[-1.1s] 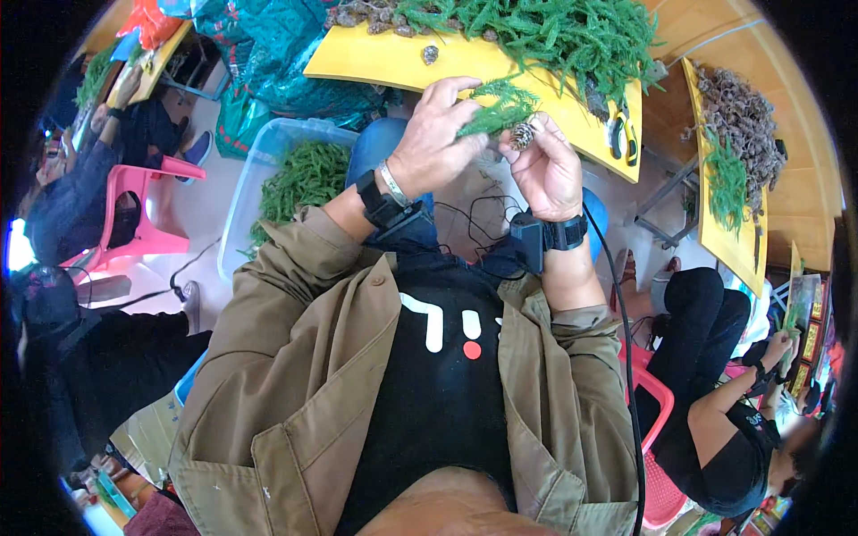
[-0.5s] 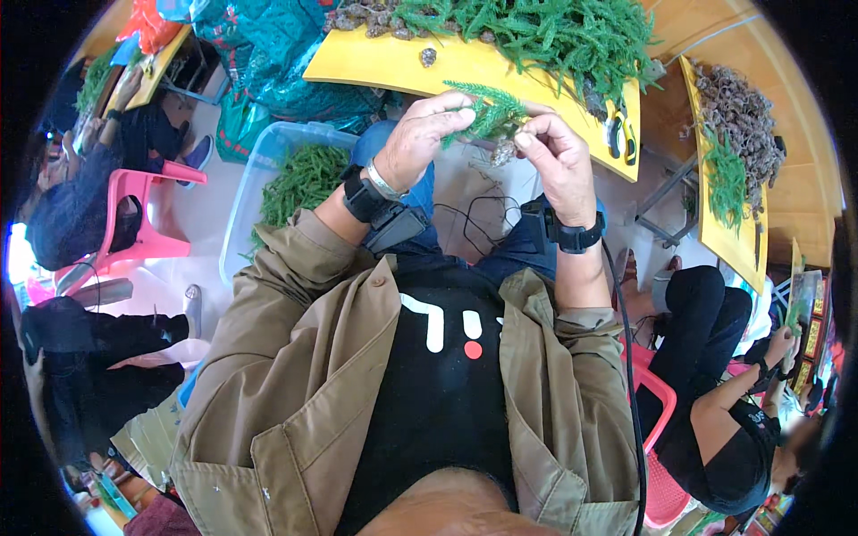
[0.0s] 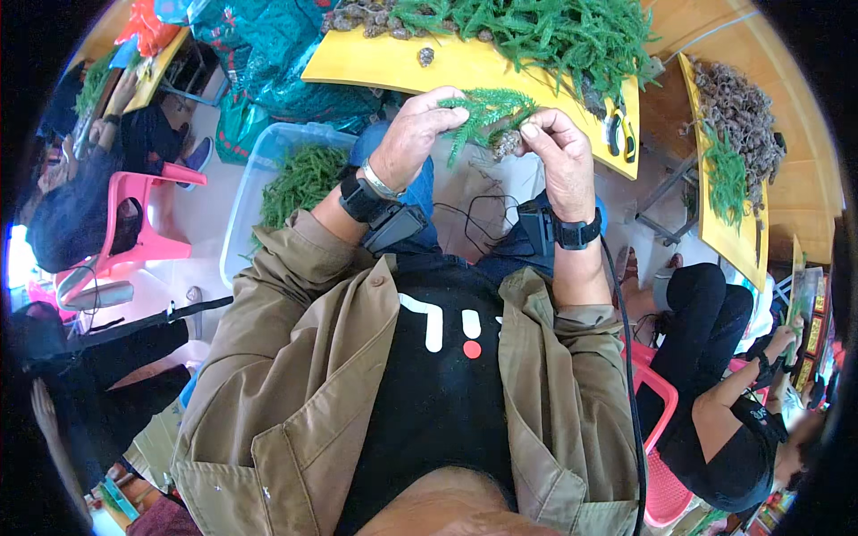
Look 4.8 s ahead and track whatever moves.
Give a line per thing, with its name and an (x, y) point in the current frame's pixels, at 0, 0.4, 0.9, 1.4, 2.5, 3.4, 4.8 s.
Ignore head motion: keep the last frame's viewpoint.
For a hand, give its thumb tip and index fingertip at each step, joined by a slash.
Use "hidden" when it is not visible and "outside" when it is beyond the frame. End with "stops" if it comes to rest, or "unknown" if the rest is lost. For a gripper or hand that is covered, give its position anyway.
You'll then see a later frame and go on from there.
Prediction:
green artificial pine sprig: (483, 113) (473, 114) (478, 111) (491, 112) (490, 120) (479, 129) (496, 130)
small pine cone on a stem: (498, 150) (496, 149) (486, 146) (503, 154) (473, 163) (498, 154) (492, 171)
left hand: (460, 113)/(472, 102) (449, 106)/(467, 99) (454, 111)/(470, 102) (472, 133)/(477, 124) (473, 125)/(468, 114) (489, 137)/(488, 116) (479, 137)/(484, 120)

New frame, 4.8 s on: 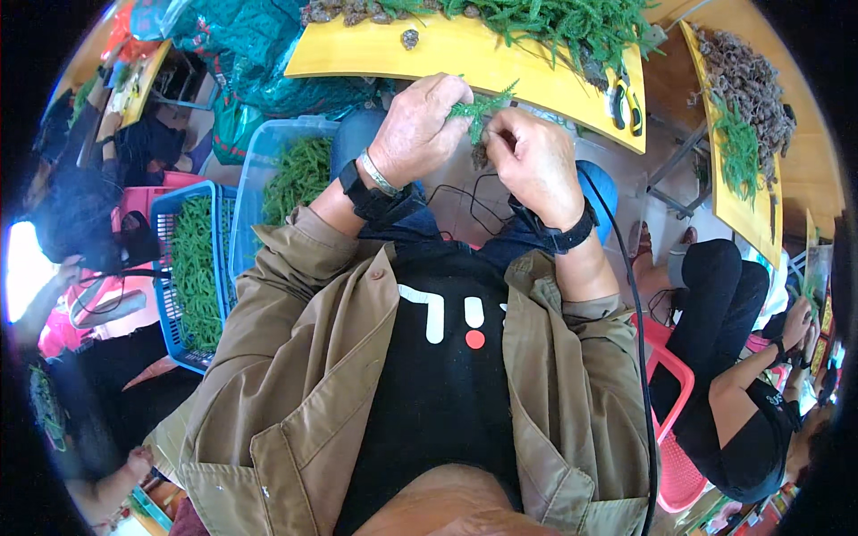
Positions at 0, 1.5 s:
small pine cone on a stem: (480, 154) (496, 139)
left hand: (462, 119)/(465, 101) (488, 129)/(485, 110)
right hand: (495, 135)/(500, 133) (498, 119)/(502, 110)

